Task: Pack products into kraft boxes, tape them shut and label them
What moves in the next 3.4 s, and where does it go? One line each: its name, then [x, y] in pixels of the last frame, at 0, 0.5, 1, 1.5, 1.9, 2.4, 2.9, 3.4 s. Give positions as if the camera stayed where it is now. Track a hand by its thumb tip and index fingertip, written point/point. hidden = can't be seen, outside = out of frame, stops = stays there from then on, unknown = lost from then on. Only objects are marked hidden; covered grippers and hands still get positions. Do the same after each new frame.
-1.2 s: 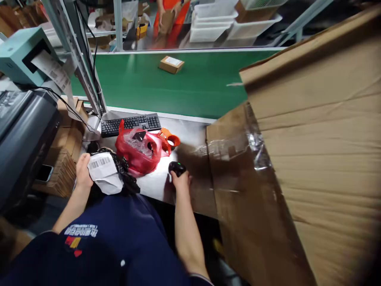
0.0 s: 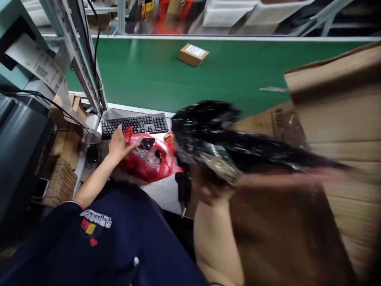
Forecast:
red plastic bag of products: [148, 159] [151, 168] [146, 165] [150, 173] [147, 174] [145, 170] stops
left hand: [138, 142]/[127, 130] [129, 153]/[140, 148] [126, 148]/[127, 146] [161, 190]/[167, 175] [152, 165]/[143, 166] [159, 168]/[150, 173] [143, 149]/[136, 155] [149, 154]/[140, 159]
right hand: [183, 160]/[185, 145] [140, 170]/[139, 167] [185, 184]/[185, 186] [135, 177]/[133, 178] [161, 165]/[150, 164] [157, 170]/[154, 172] [168, 183]/[172, 194] [181, 173]/[181, 179]

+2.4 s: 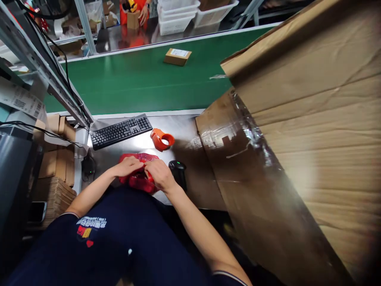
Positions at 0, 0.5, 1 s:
left hand: [145, 166]/[140, 173] [130, 153]/[126, 159] [133, 155]/[128, 162]
right hand: [144, 168]/[142, 171] [158, 179]/[165, 189] [166, 167]/[169, 173]

